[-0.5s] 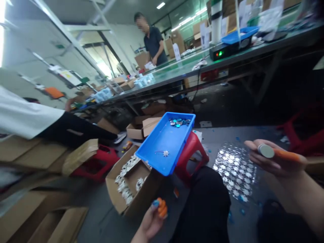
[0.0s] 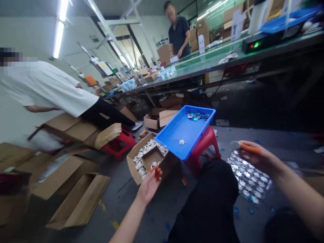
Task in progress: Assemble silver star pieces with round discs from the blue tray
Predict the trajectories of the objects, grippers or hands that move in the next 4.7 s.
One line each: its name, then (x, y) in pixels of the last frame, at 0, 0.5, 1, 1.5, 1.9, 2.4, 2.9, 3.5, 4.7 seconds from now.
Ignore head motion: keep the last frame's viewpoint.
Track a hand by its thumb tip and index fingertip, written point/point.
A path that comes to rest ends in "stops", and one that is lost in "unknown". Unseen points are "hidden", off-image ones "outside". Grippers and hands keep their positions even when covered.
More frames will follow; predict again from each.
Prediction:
round silver disc: (236, 145) (210, 156) (208, 154) (211, 149) (213, 147) (213, 148) (220, 142) (268, 137) (280, 131)
silver star piece with wires: (182, 142) (182, 142) (182, 142) (182, 142) (181, 142) (181, 142) (216, 132) (274, 131) (286, 126)
left hand: (156, 171)/(159, 170) (211, 160)/(210, 151) (186, 147)/(185, 141) (181, 143)/(185, 140) (180, 144)/(184, 140) (182, 145)/(183, 141) (212, 136)/(214, 129) (263, 137)/(272, 126) (269, 131)/(271, 129)
right hand: (246, 147)/(237, 146) (213, 157)/(214, 160) (210, 152)/(208, 152) (214, 150)/(211, 150) (215, 149)/(214, 149) (217, 148)/(215, 148) (226, 142)/(220, 140) (272, 138)/(261, 133) (280, 137)/(287, 123)

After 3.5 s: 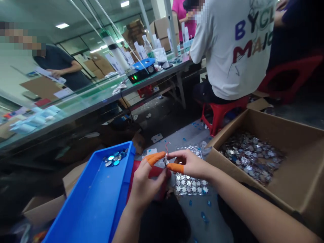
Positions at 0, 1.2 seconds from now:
round silver disc: (167, 165) (176, 148)
silver star piece with wires: (166, 159) (175, 142)
left hand: (164, 167)/(163, 154) (170, 152)/(170, 149)
right hand: (167, 168)/(163, 161) (178, 153)/(175, 138)

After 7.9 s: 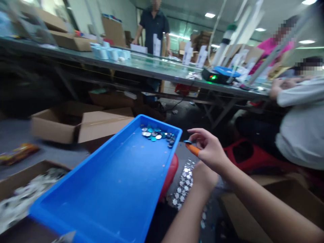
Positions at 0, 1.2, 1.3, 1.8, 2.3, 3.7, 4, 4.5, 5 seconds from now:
round silver disc: (188, 142) (251, 174) (250, 174) (250, 173) (252, 173) (247, 171) (245, 167) (249, 168) (251, 171)
left hand: (214, 159)/(212, 160) (250, 172)/(245, 174) (249, 173)/(244, 175) (250, 173)/(243, 175) (252, 173)/(245, 176) (250, 170)/(242, 172) (242, 168)/(240, 168) (246, 174)/(245, 173) (244, 169)/(242, 169)
right hand: (189, 146)/(188, 132) (252, 179)/(253, 167) (250, 180)/(252, 168) (250, 180)/(250, 169) (251, 178)/(253, 168) (251, 177)/(252, 166) (247, 175)/(250, 166) (253, 173)/(255, 167) (258, 173)/(260, 171)

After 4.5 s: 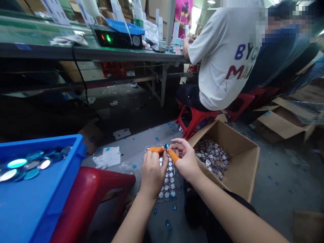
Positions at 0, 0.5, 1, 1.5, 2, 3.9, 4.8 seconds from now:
round silver disc: (167, 146) (167, 149) (166, 151) (172, 146) (176, 148) (166, 178) (172, 157)
blue protective film: (167, 146) (165, 149) (161, 149) (158, 148) (178, 175) hidden hidden
left hand: (165, 154)/(165, 153) (162, 150)/(162, 151) (157, 149)/(158, 149) (153, 151)/(152, 150) (178, 185)/(173, 178) unknown
right hand: (167, 152)/(172, 142) (168, 151)/(175, 144) (170, 151)/(176, 143) (179, 151)/(180, 141) (185, 153)/(182, 142) (175, 181)/(169, 157) (174, 161)/(172, 146)

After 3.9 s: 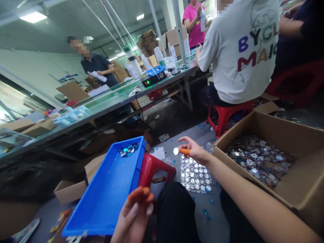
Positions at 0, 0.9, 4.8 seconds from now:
round silver disc: (176, 151) (188, 146) hidden
right hand: (179, 151)/(180, 142) (189, 148)/(188, 139) (248, 133)/(250, 135)

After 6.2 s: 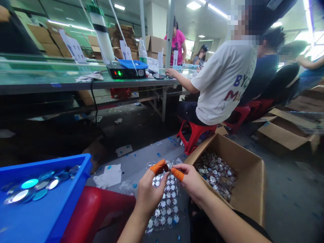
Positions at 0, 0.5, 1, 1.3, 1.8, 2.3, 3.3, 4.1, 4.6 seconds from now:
round silver disc: (167, 168) (167, 170) (166, 171) (166, 173) (167, 169) (168, 173) (172, 173) (178, 185) (180, 188)
silver star piece with wires: (170, 166) (170, 168) (168, 169) (168, 172) (168, 167) (168, 171) (173, 172) (179, 185) (181, 188)
left hand: (167, 174)/(165, 163) (166, 173)/(168, 166) (163, 175)/(164, 170) (164, 174)/(164, 172) (164, 171)/(160, 167) (164, 173)/(163, 173) (166, 179)/(170, 173) (174, 187)/(178, 186) (176, 187)/(178, 187)
right hand: (171, 170)/(170, 169) (169, 173)/(168, 170) (169, 174)/(165, 175) (169, 176)/(166, 176) (171, 172)/(169, 170) (171, 173)/(172, 174) (183, 171)/(173, 169) (185, 180)/(178, 184) (187, 184)/(182, 188)

